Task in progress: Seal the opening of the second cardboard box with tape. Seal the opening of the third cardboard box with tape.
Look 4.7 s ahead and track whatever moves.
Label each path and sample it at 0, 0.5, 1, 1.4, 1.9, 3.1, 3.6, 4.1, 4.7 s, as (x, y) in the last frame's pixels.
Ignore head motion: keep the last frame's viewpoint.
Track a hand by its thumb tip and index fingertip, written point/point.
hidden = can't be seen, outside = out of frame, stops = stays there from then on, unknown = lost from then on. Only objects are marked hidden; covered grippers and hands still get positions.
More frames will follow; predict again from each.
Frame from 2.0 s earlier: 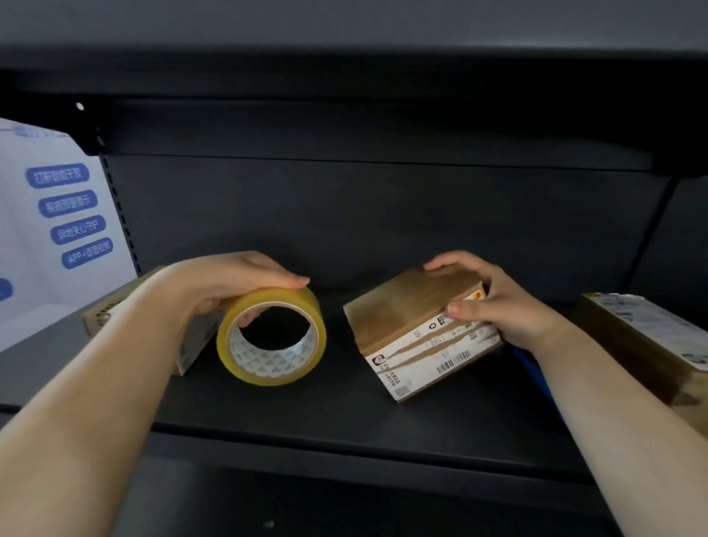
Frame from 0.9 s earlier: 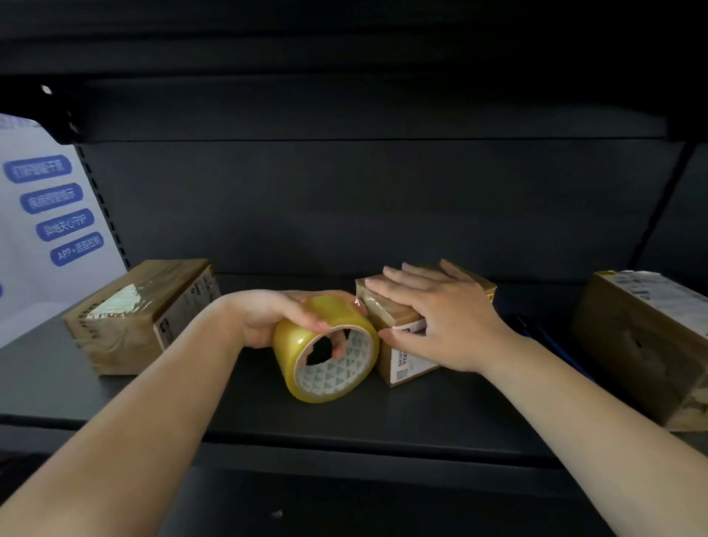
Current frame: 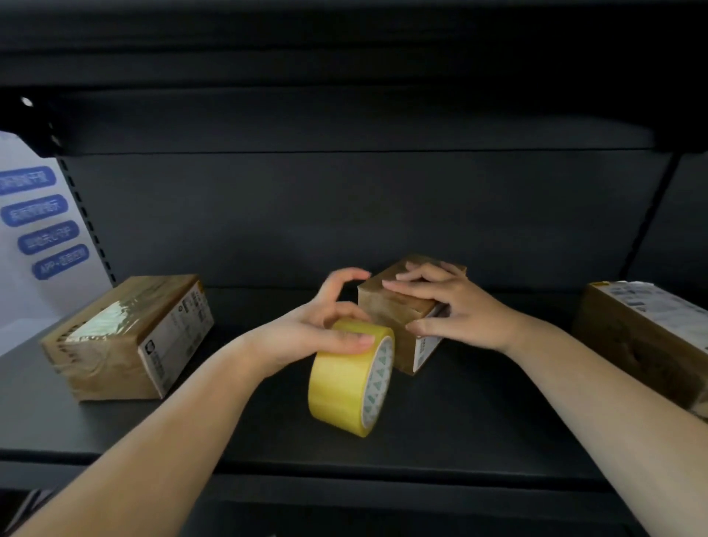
yellow tape roll: (351, 376) (391, 391) (391, 390) (390, 390) (390, 390) (290, 386) (269, 383) (308, 410) (530, 393)
small cardboard box with split label: (407, 313) (400, 295) (399, 294) (399, 294) (399, 294) (385, 309) (381, 315) stops
blue utility knife: (587, 408) (587, 408) (564, 383) (479, 310) (520, 327) (594, 386) (584, 391) (573, 396) outside
left hand: (373, 346)/(383, 284) (422, 329)/(416, 282) (417, 331)/(412, 283) (417, 329)/(413, 282) (417, 327)/(409, 280) (315, 323)/(311, 273) (286, 322)/(298, 276) (326, 337)/(326, 334) (540, 340)/(549, 349)
right hand: (401, 326)/(381, 282) (418, 316)/(390, 268) (505, 348)/(519, 329) (445, 303)/(425, 283) (470, 326)/(460, 315) (372, 330)/(384, 282) (452, 313)/(464, 258) (526, 358)/(515, 306) outside/(703, 346)

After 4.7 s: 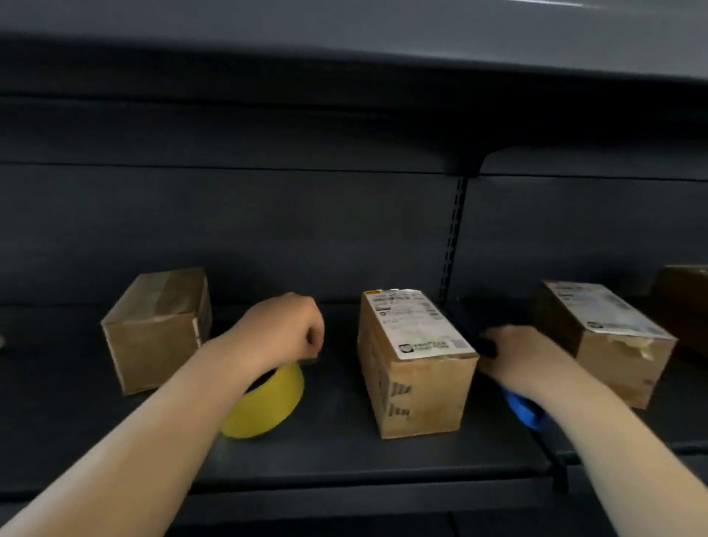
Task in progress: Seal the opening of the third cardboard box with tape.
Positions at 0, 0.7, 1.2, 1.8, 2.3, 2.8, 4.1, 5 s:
yellow tape roll: (263, 399) (264, 378) (264, 378) (264, 378) (264, 378) (270, 389) (244, 325) (252, 295)
punctured cardboard box with white label: (416, 361) (416, 361) (393, 336) (400, 299) (403, 367) (402, 363) (391, 350) (391, 350)
left hand: (316, 347)/(319, 355) (329, 311)/(340, 300) (382, 329)/(375, 309) (338, 321)/(356, 285) (410, 338)/(389, 303) (317, 372)/(297, 348) (279, 314)/(311, 301) (222, 266)/(227, 298)
right hand: (472, 355)/(472, 346) (471, 329)/(470, 301) unknown

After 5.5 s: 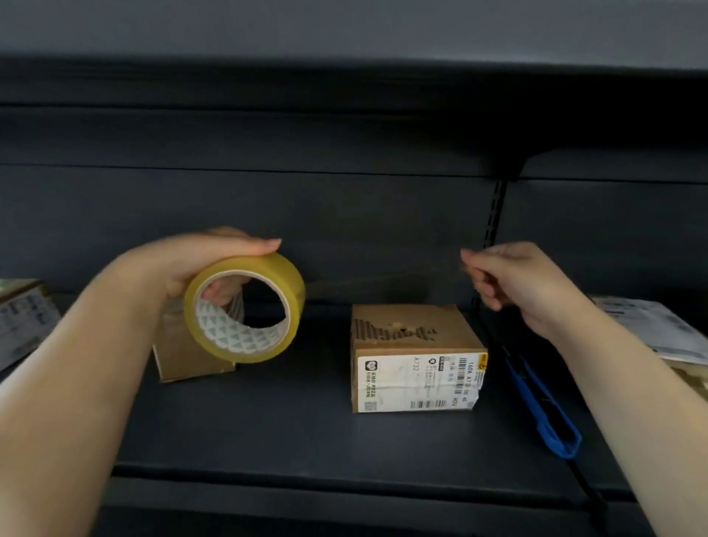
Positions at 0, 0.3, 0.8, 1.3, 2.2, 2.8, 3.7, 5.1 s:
yellow tape roll: (244, 308) (246, 306) (241, 340) (244, 358) (246, 369) (260, 371) (267, 351) (265, 296)
punctured cardboard box with white label: (417, 358) (417, 358) (417, 358) (417, 358) (417, 358) (411, 355) (389, 347) (411, 304)
left hand: (282, 251)/(243, 278) (303, 261)/(266, 287) (300, 311)/(259, 316) (301, 324)/(262, 325) (301, 335)/(270, 336) (252, 328)/(258, 350) (316, 306)/(292, 327) (269, 242)/(253, 282)
right hand: (455, 250)/(481, 280) (500, 270)/(526, 298) (485, 303)/(508, 332) (480, 322)/(500, 350) (386, 342)/(377, 256) (359, 364)/(327, 285) (380, 334)/(364, 284) (428, 283)/(397, 219)

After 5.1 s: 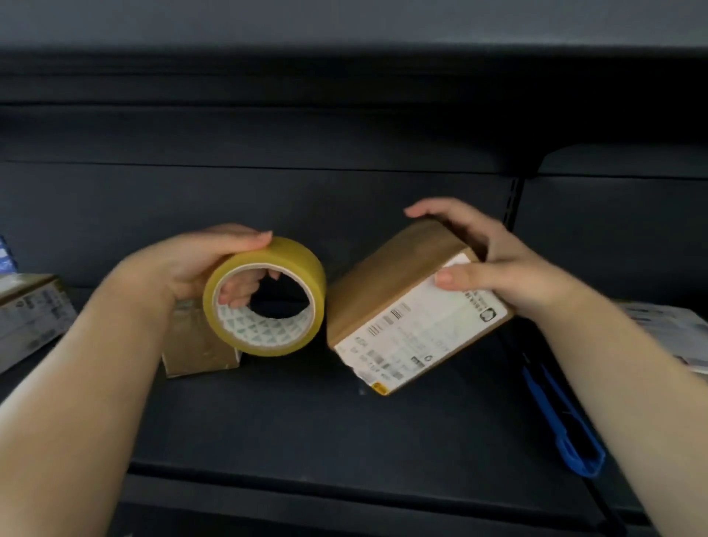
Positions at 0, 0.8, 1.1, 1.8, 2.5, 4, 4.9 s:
yellow tape roll: (264, 297) (271, 363) (279, 363) (246, 285) (268, 373) (263, 355) (287, 369)
punctured cardboard box with white label: (418, 307) (416, 360) (404, 356) (433, 323) (427, 345) (419, 344) (414, 344)
left hand: (269, 241)/(255, 282) (334, 343)/(304, 354) (335, 355)/(310, 354) (282, 238)/(275, 256) (324, 344)/(300, 357) (320, 324)/(286, 336) (336, 338)/(348, 334)
right hand: (436, 286)/(404, 217) (455, 385)/(423, 304) (409, 398)/(376, 277) (421, 316)/(397, 234) (442, 333)/(430, 278) (456, 352)/(426, 292) (395, 368)/(344, 311)

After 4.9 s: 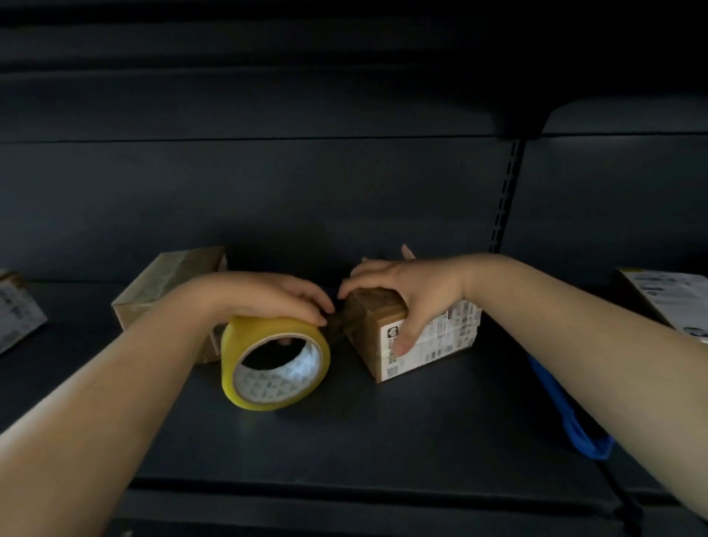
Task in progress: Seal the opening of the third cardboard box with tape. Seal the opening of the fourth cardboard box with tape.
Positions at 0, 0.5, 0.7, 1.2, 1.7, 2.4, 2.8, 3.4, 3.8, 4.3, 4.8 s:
yellow tape roll: (275, 362) (292, 375) (295, 380) (323, 377) (325, 372) (325, 370) (325, 371) (302, 383) (238, 387) (352, 389) (507, 391)
punctured cardboard box with white label: (412, 328) (386, 308) (389, 309) (393, 299) (394, 297) (394, 297) (394, 297) (385, 294) (376, 331) (384, 335) (384, 335)
blue utility knife: (569, 407) (569, 407) (569, 407) (563, 401) (560, 397) (412, 353) (544, 416) (553, 404) (558, 397) (564, 390) outside
left hand: (328, 326)/(341, 320) (330, 329)/(357, 271) (336, 334)/(366, 288) (345, 321)/(367, 280) (350, 317)/(369, 277) (345, 320)/(364, 278) (352, 316)/(374, 276) (324, 318)/(346, 275) (259, 320)/(282, 293) unknown
right hand: (392, 355)/(335, 295) (393, 340)/(341, 263) (360, 269)/(357, 250) (400, 236)/(411, 234) (500, 351)/(526, 343) (419, 331)/(410, 324) (461, 363)/(497, 365) (353, 317)/(356, 255) (374, 378)/(355, 283) (507, 363)/(514, 336) outside

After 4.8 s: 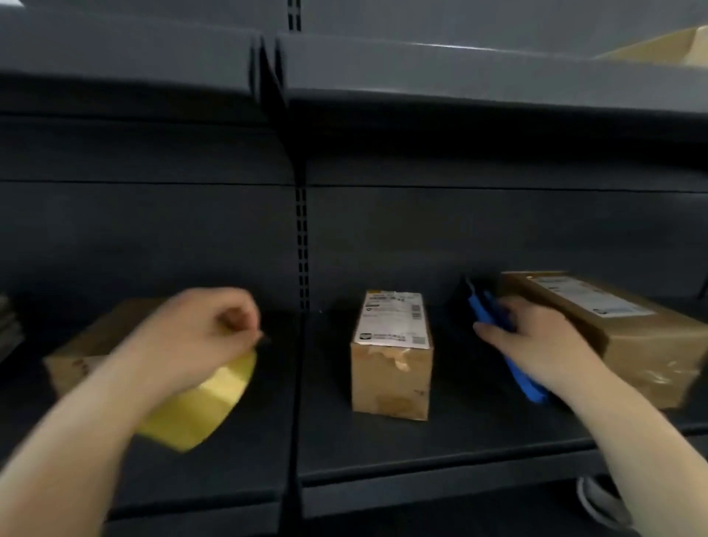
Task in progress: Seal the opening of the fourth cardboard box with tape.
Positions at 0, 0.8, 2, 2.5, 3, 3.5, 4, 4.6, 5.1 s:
yellow tape roll: (199, 399) (264, 364) (290, 362) (290, 362) (279, 375) (204, 384) (244, 350) (264, 338) (185, 334)
blue utility knife: (503, 343) hidden (499, 373) stops
cardboard box with torn tape and label: (392, 354) (392, 354) (389, 335) (412, 371) (419, 372) (396, 368) (381, 362) stops
left hand: (268, 332)/(258, 336) (343, 334)/(340, 334) (345, 317)/(379, 310) (350, 307)/(338, 281) (321, 364)/(308, 346) (256, 375)/(269, 356) (285, 351)/(307, 338) (231, 326)/(260, 330) (219, 281)/(202, 305)
right hand: (471, 319)/(484, 302) (430, 307)/(447, 279) (412, 395)/(413, 327) (392, 396)/(378, 344) (399, 393)/(382, 344) (413, 384)/(380, 288) (340, 317)/(326, 307) (261, 255)/(276, 287) (418, 270)/(439, 286)

